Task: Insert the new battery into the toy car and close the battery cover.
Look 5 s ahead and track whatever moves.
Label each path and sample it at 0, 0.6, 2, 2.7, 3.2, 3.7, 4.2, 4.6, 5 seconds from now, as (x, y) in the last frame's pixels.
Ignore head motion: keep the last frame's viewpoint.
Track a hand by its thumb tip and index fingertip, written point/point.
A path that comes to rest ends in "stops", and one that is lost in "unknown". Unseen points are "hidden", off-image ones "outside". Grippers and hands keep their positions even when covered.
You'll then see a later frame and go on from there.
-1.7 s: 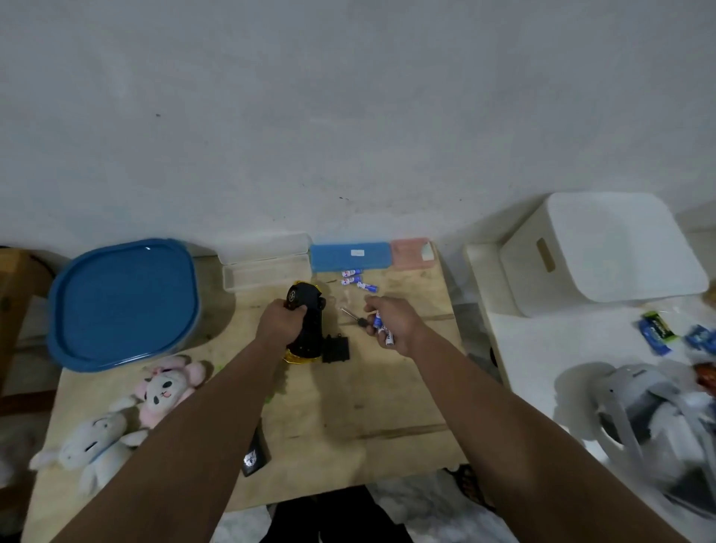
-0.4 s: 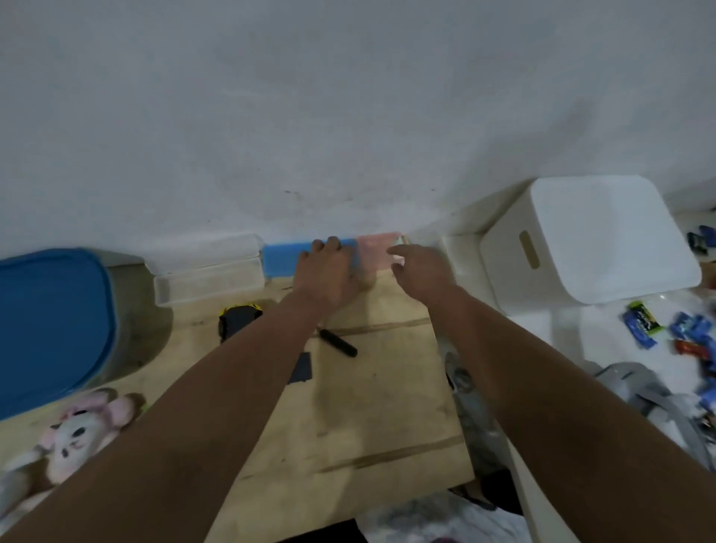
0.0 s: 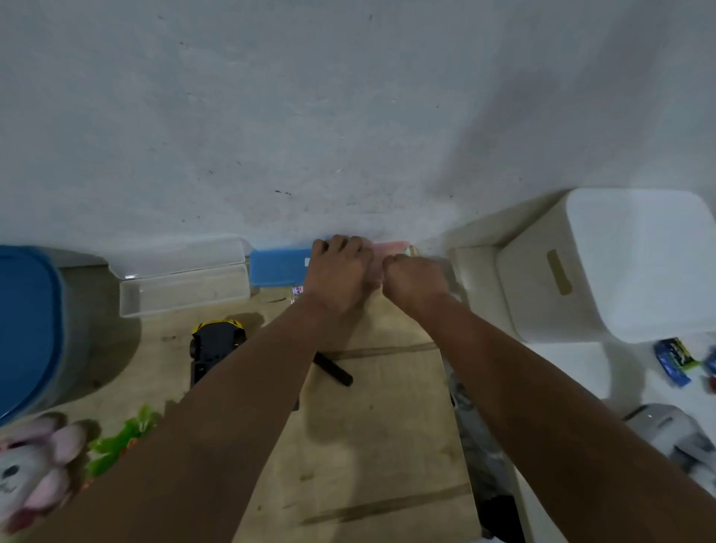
yellow and black toy car: (216, 354) (216, 354) (216, 354) (216, 354) (216, 354) (216, 354) (222, 377) (217, 370) (151, 354)
blue and white AA battery: (332, 308) (332, 308) (332, 308) (332, 308) (332, 308) (332, 308) (326, 313) (323, 301) (210, 287)
left hand: (374, 281)/(361, 258) (376, 278)/(370, 246) (366, 253)/(360, 254) (378, 280)/(370, 264) (381, 279)/(379, 256) (272, 295)/(267, 267) (245, 370)/(192, 346) (238, 366)/(195, 340) (162, 326)/(178, 332)
right hand: (393, 276)/(392, 272) (395, 265)/(397, 252) (395, 274)/(391, 263) (397, 297)/(399, 281) (392, 287)/(390, 271) (370, 291)/(358, 278) (329, 320)/(326, 315) (316, 316)/(314, 295) (182, 297)/(194, 278)

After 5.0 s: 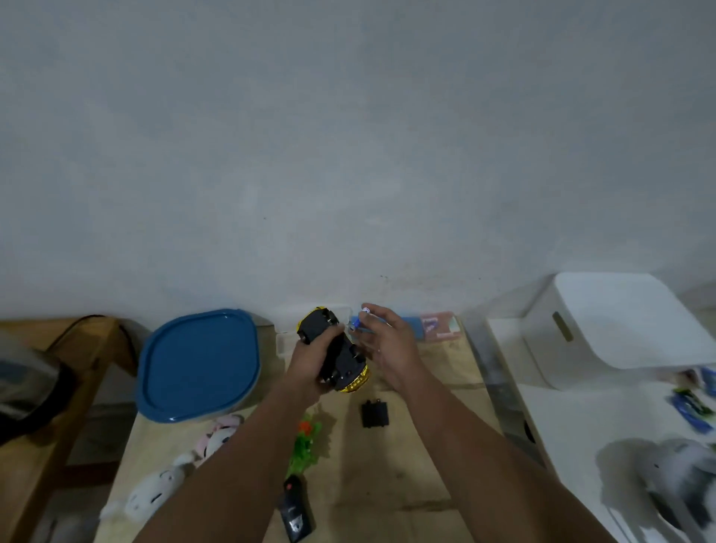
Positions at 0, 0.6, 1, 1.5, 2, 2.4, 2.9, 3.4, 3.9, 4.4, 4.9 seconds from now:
blue and white AA battery: (359, 319) (340, 327) (336, 330) (335, 333) (338, 343) (332, 348) (333, 341) (333, 335) (334, 330) (335, 337) (325, 331)
blue and white AA battery: (385, 350) (385, 350) (385, 350) (385, 350) (383, 351) (383, 356) (342, 348) (339, 347) (334, 337) (335, 344) (325, 339)
blue and white AA battery: (384, 342) (384, 342) (384, 342) (384, 342) (384, 342) (384, 342) (384, 342) (384, 342) (384, 342) (384, 354) (357, 316)
left hand: (348, 330)/(347, 340) (310, 322)/(341, 335) (315, 317)/(351, 323) (320, 318)/(346, 323) (324, 330)/(344, 333) (318, 336)/(341, 336) (327, 334)/(348, 344) (326, 334)/(344, 341) (320, 315)/(331, 321) (319, 327)/(333, 330) (306, 321)/(328, 324)
right hand: (360, 316)/(360, 310) (337, 324)/(346, 319) (343, 330)/(349, 322) (396, 340)/(390, 348) (396, 357)/(384, 345) (390, 355)/(385, 349) (345, 342)/(342, 333) (354, 364)/(342, 344) (392, 360)/(383, 344) (394, 353)/(389, 349) (358, 314)/(362, 307)

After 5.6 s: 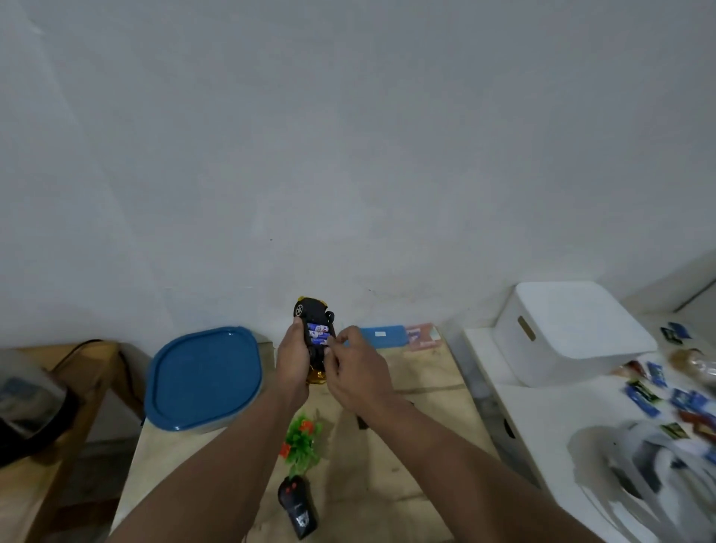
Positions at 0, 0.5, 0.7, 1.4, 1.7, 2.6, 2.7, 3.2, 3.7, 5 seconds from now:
yellow and black toy car: (315, 339) (304, 360) (303, 366) (310, 372) (309, 362) (319, 361) (320, 361) (320, 357) (320, 357) (331, 363)
black battery cover: (362, 422) (362, 422) (364, 418) (363, 430) (361, 346) (322, 353) (323, 353) (322, 349) (323, 351) (331, 358)
blue and white AA battery: (318, 328) (304, 350) (303, 356) (310, 362) (309, 351) hidden hidden hidden hidden hidden
blue and white AA battery: (318, 335) (305, 356) (304, 362) (311, 369) (309, 358) hidden hidden hidden hidden hidden
blue and white AA battery: (319, 341) (306, 363) (305, 369) (311, 376) (310, 365) hidden hidden hidden hidden hidden
left hand: (299, 321)/(323, 324) (285, 342)/(311, 342) (286, 350)/(309, 349) (293, 355)/(313, 358) (293, 346)/(323, 347) (308, 337)/(336, 351) (308, 337)/(336, 351) (308, 331)/(336, 344) (306, 330)/(337, 343) (330, 336)/(337, 338)
right hand: (325, 348)/(328, 349) (371, 413)/(367, 413) (368, 422)/(372, 405) (374, 413)/(371, 416) (374, 337)/(373, 338) (336, 338)/(333, 336) (337, 338)/(333, 337) (336, 334)/(334, 332) (337, 337)/(337, 332) (342, 349)/(338, 342)

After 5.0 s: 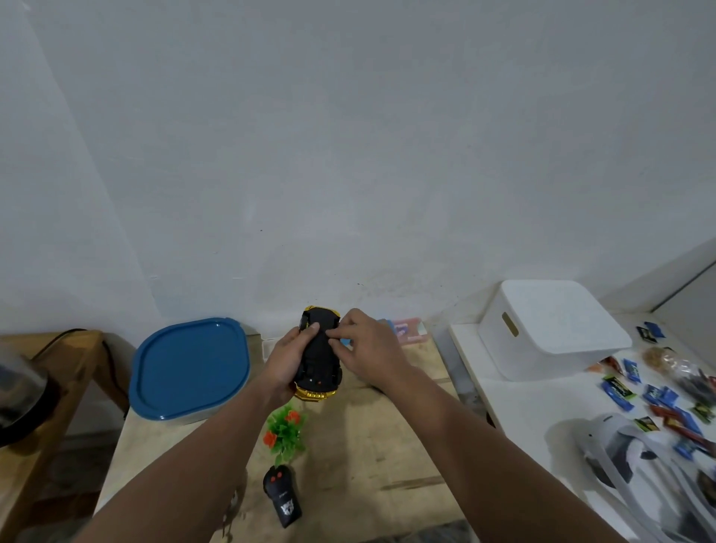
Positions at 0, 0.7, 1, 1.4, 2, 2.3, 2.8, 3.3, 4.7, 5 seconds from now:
yellow and black toy car: (319, 353) (350, 347) (355, 340) (351, 335) (345, 351) (342, 350) (345, 355) (344, 353) (344, 347) (348, 346)
black battery cover: (319, 348) (352, 341) (359, 334) (354, 330) (351, 347) (347, 346) (349, 350) (347, 349) (349, 341) (351, 341)
left hand: (319, 326)/(326, 329) (353, 333)/(355, 323) (355, 326)/(360, 316) (351, 319)/(354, 313) (350, 334)/(353, 330) (346, 333)/(349, 329) (339, 333)/(354, 343) (337, 332)/(354, 341) (344, 339)/(354, 331) (350, 342)/(355, 333)
right hand: (330, 339)/(326, 333) (349, 347)/(353, 326) (355, 341)/(359, 318) (357, 326)/(357, 312) (360, 338)/(361, 337) (356, 339)/(356, 336) (359, 344)/(362, 341) (353, 345)/(347, 333) (350, 343)/(352, 325) (349, 344)/(353, 322)

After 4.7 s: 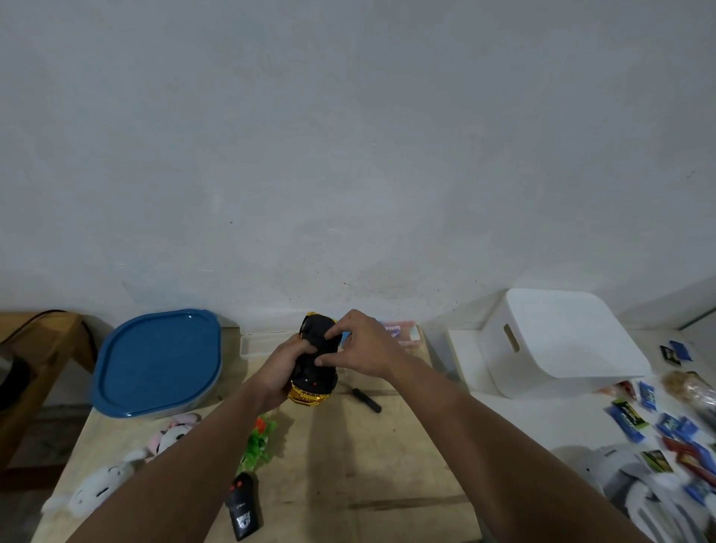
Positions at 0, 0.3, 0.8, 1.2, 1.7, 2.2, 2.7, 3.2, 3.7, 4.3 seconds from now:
yellow and black toy car: (314, 358) (316, 358) (315, 358) (306, 372) (298, 388) (287, 375) stops
black-handled screwdriver: (360, 395) (360, 395) (360, 395) (360, 395) (359, 389) (345, 350) (320, 364) (321, 366) (322, 363) (321, 360)
black battery cover: (318, 354) (320, 354) (317, 354) (307, 368) (299, 385) (289, 371) (292, 371) stops
left hand: (314, 350)/(327, 341) (316, 357)/(328, 344) (316, 356)/(323, 339) (305, 357)/(307, 352) (302, 370)/(299, 366) (290, 353)/(287, 349) (290, 357)/(292, 348) (291, 354)/(294, 346) (292, 353)/(291, 343) (288, 359)/(289, 343)
right hand: (317, 358)/(325, 336) (316, 358)/(326, 332) (324, 349)/(329, 335) (369, 390)/(370, 374) (361, 404)/(363, 384) (348, 356)/(344, 350) (324, 370)/(307, 356) (324, 371)/(308, 358) (326, 370)/(309, 358) (322, 363)/(322, 366)

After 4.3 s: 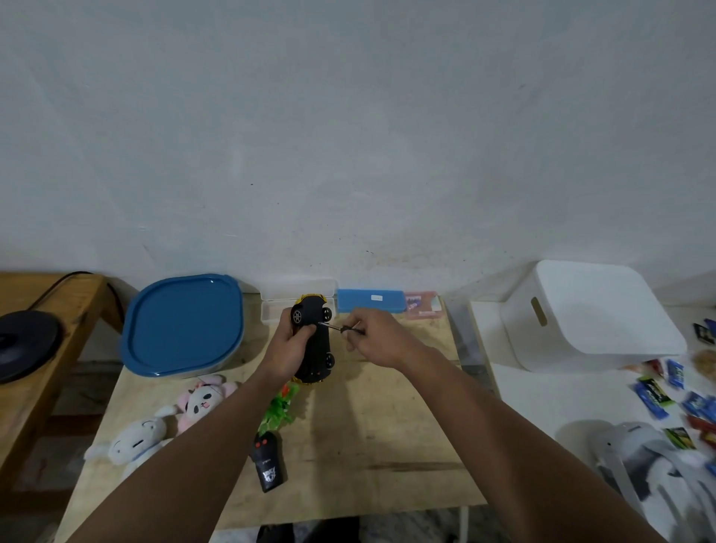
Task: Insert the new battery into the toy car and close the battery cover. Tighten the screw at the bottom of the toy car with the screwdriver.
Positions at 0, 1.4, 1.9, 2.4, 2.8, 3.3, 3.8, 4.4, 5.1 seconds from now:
yellow and black toy car: (312, 338) (316, 347) (318, 352) (318, 352) (320, 351) (324, 354) (330, 354) (342, 361) (350, 373)
black-handled screwdriver: (345, 328) (351, 334) (353, 337) (352, 337) (355, 336) (357, 338) (363, 340) (397, 346) (404, 357)
black battery cover: (318, 337) (322, 345) (325, 349) (324, 350) (327, 349) (330, 352) (336, 352) hidden hidden
left hand: (310, 326)/(311, 310) (311, 340)/(313, 322) (314, 345)/(316, 326) (315, 344)/(317, 326) (319, 343)/(321, 325) (323, 346)/(325, 327) (330, 349)/(333, 332) (358, 355)/(338, 337) (364, 381)/(339, 353)
right hand: (345, 331)/(345, 334) (351, 333)/(360, 339) (350, 336)/(360, 342) (350, 341)/(359, 348) (350, 338)/(358, 337) (353, 345)/(360, 340) (357, 345)/(365, 344) (386, 348)/(393, 354) (396, 360)/(404, 368)

